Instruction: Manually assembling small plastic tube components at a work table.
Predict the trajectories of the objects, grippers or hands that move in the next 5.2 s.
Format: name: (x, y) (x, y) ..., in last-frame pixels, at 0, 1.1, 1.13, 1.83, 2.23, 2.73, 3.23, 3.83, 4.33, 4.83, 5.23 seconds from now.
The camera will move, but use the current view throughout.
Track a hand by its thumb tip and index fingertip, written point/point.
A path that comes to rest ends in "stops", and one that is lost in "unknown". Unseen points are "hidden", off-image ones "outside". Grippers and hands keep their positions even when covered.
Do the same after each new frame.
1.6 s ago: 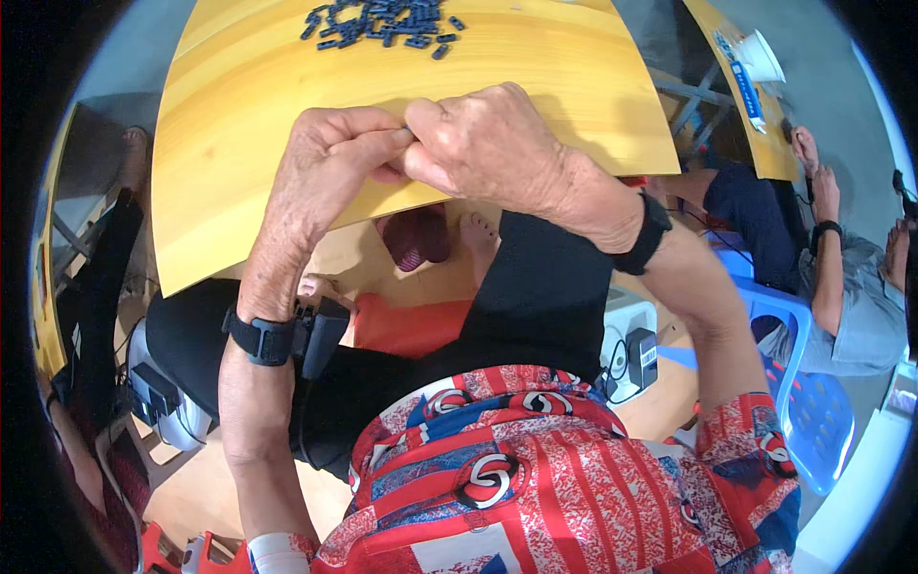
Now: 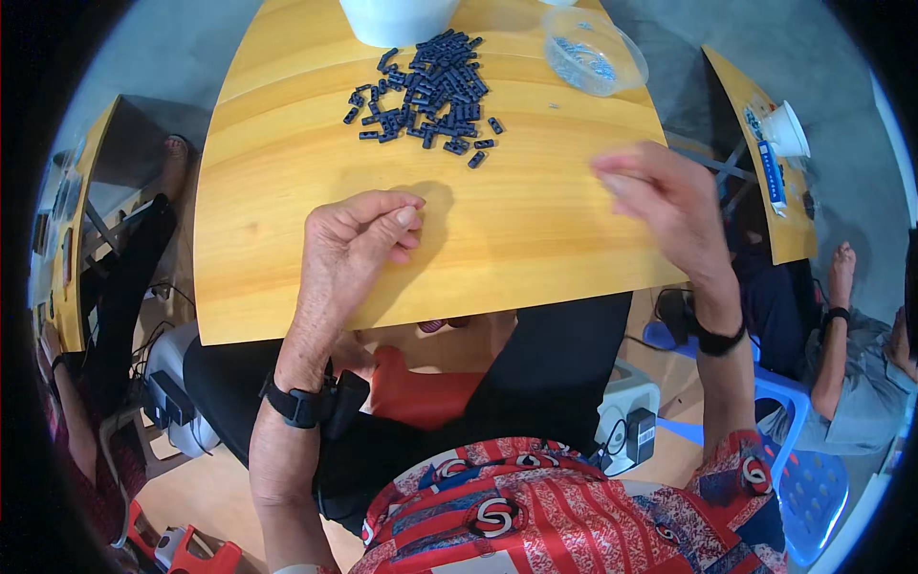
dark blue plastic tube housing: hidden hidden hidden hidden hidden hidden (403, 180) (411, 185) (413, 180) (413, 192) (410, 203)
tiny silver metal pin: (554, 106) (554, 106) (554, 106) (554, 106) (554, 106) (554, 106) (556, 110) (485, 138) (432, 175) (403, 187) hidden
left hand: (404, 216)/(415, 209) (322, 244)/(349, 226) (290, 257)/(321, 233) (384, 176)/(389, 165) (421, 154)/(417, 143) (419, 155)/(418, 146) (391, 189)/(399, 162) (394, 195)/(400, 178) (401, 191)/(410, 173) (400, 202)/(406, 191) (401, 212)/(405, 204)
right hand: (614, 178)/(603, 168) (458, 105)/(458, 107) (456, 107)/(458, 106) (438, 117)/(446, 116) (491, 98)/(499, 102) (517, 165)/(525, 159) (563, 113)/(562, 102) (494, 136)/(486, 146) (446, 167)/(433, 149) (426, 182)/(408, 140) (416, 191)/(388, 160)

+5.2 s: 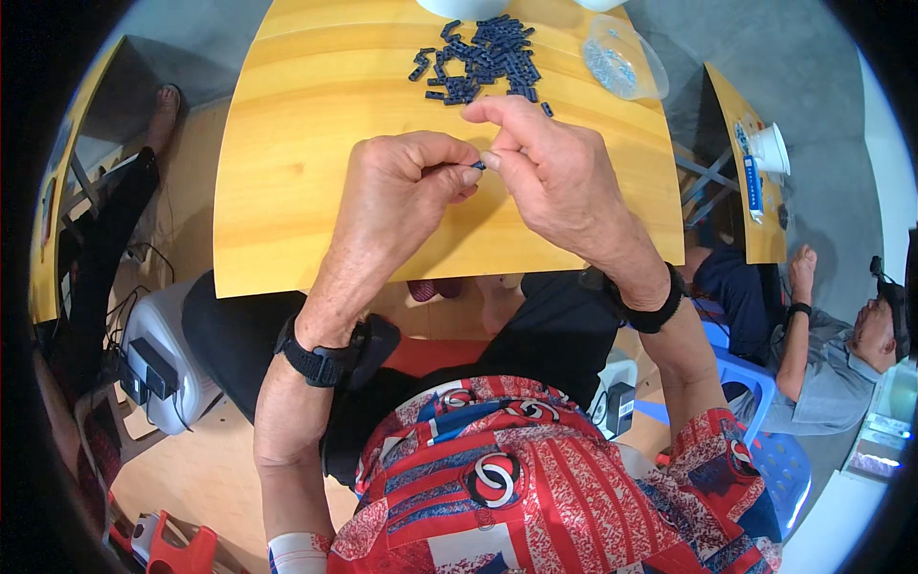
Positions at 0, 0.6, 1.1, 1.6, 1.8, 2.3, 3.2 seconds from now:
dark blue plastic tube housing: (478, 165) (461, 167) (458, 147) (469, 160) (473, 165) (483, 176) (489, 172)
thin black plastic insert: (562, 135) (562, 135) (562, 135) (562, 135) (562, 135) (559, 133) (499, 166)
left hand: (468, 172)/(471, 165) (456, 173)/(459, 174) (449, 154)/(454, 148) (455, 170)/(461, 171) (463, 185)/(469, 186) (475, 184)/(478, 184) (478, 179)/(484, 174)
right hand: (497, 154)/(480, 122) (467, 161)/(460, 135) (492, 153)/(484, 143) (486, 182)/(472, 170) (495, 195)/(485, 184) (564, 139)/(566, 126) (513, 167)/(509, 161)

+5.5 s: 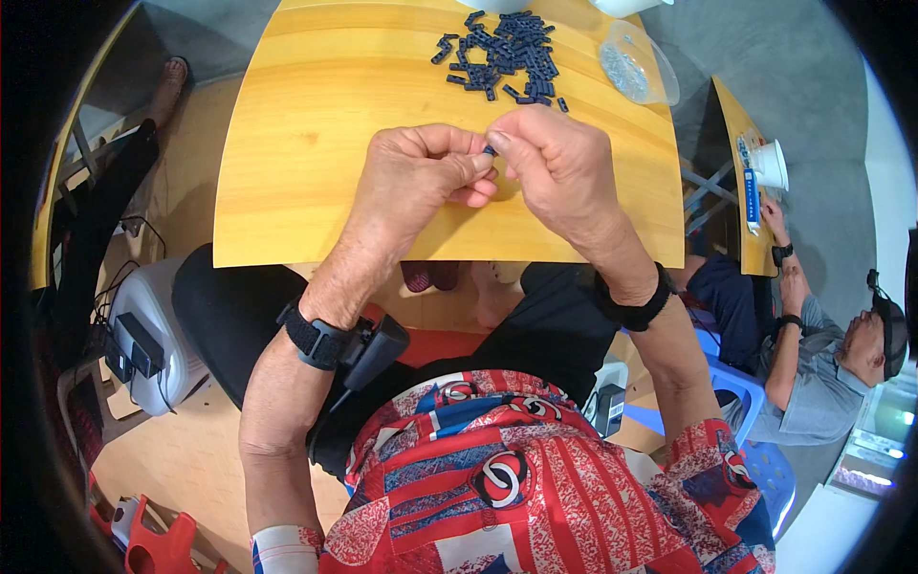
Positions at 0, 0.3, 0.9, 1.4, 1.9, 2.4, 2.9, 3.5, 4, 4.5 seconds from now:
dark blue plastic tube housing: (488, 151) (490, 141) hidden hidden hidden (709, 266) hidden hidden hidden hidden
left hand: (484, 156)/(489, 156) (481, 151)/(489, 150) (482, 159)/(487, 163) (487, 176)/(500, 190) (495, 180)/(499, 196) (479, 162)/(482, 167) (363, 130)/(366, 123) (304, 99)/(307, 70) (304, 112)/(310, 74) (303, 110)/(309, 74)
right hand: (501, 141)/(503, 145) (502, 151)/(507, 140) (491, 177)/(515, 165) (494, 193)/(516, 187) (501, 199)/(518, 193) (693, 272)/(700, 250) (647, 237)/(649, 228) (676, 89)/(669, 69) (608, 82)/(592, 56) (616, 62)/(607, 56)

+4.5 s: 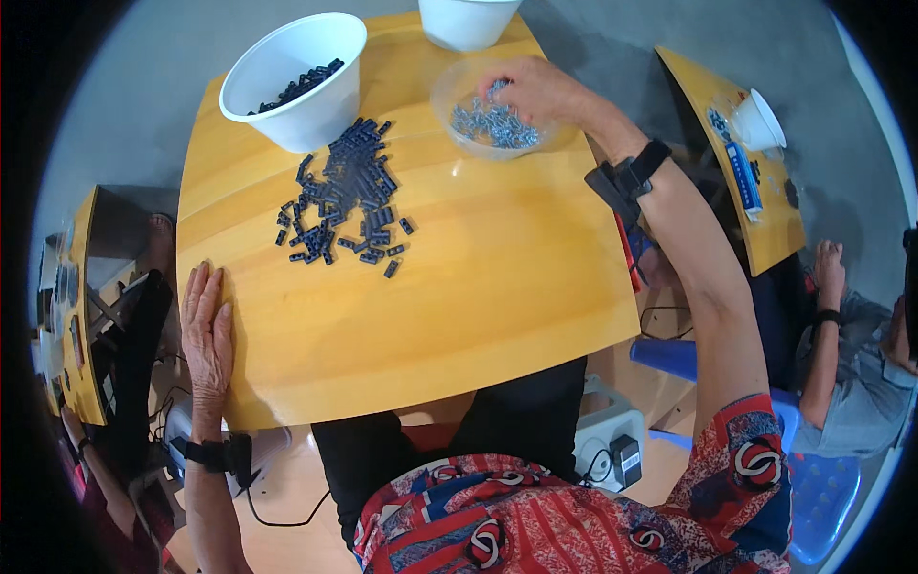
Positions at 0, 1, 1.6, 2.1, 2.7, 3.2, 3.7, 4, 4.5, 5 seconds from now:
bunch of small silver metal pins: (498, 90) (486, 222) (494, 217) (496, 199) (501, 211) (493, 212) stops
left hand: (221, 308)/(215, 274) (220, 303)/(213, 273) (328, 325)/(326, 294) (302, 344)/(304, 326) (298, 348)/(300, 334) (290, 346)/(293, 331) (282, 335)/(288, 324) (273, 350)/(280, 337) (260, 452)/(258, 446) (337, 403)/(337, 399)
right hand: (494, 105)/(483, 103) (472, 239)/(468, 236) (493, 216)/(486, 210) (494, 203)/(493, 185) (512, 194)/(513, 178) (522, 196)/(525, 186) (453, 347)/(437, 340) (435, 337)/(407, 333) (456, 330)/(428, 317) (476, 325)/(453, 304)

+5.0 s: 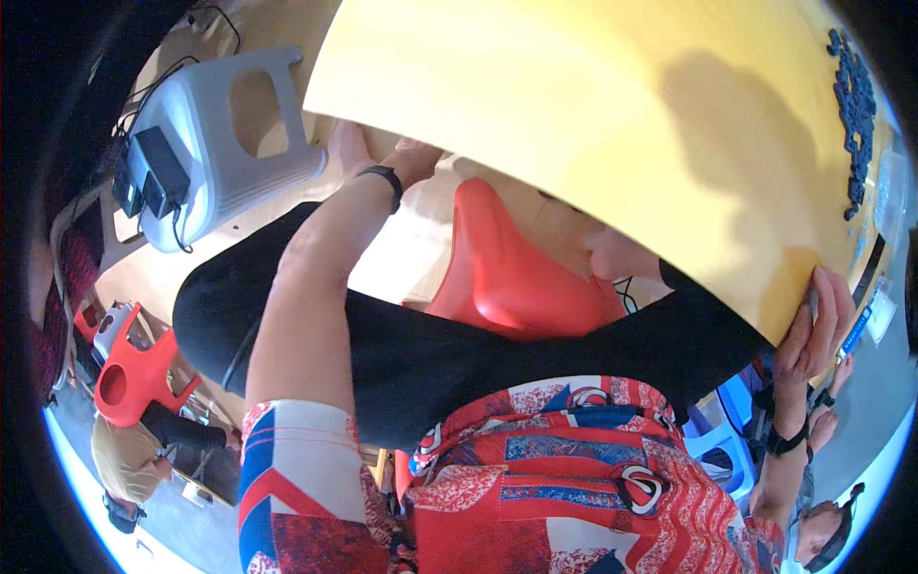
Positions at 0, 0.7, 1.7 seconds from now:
left hand: (423, 160)/(425, 154) (443, 133)/(439, 133) (812, 325)/(790, 328)
right hand: (809, 304)/(816, 274) (804, 314)/(815, 287) (811, 350)/(830, 344)

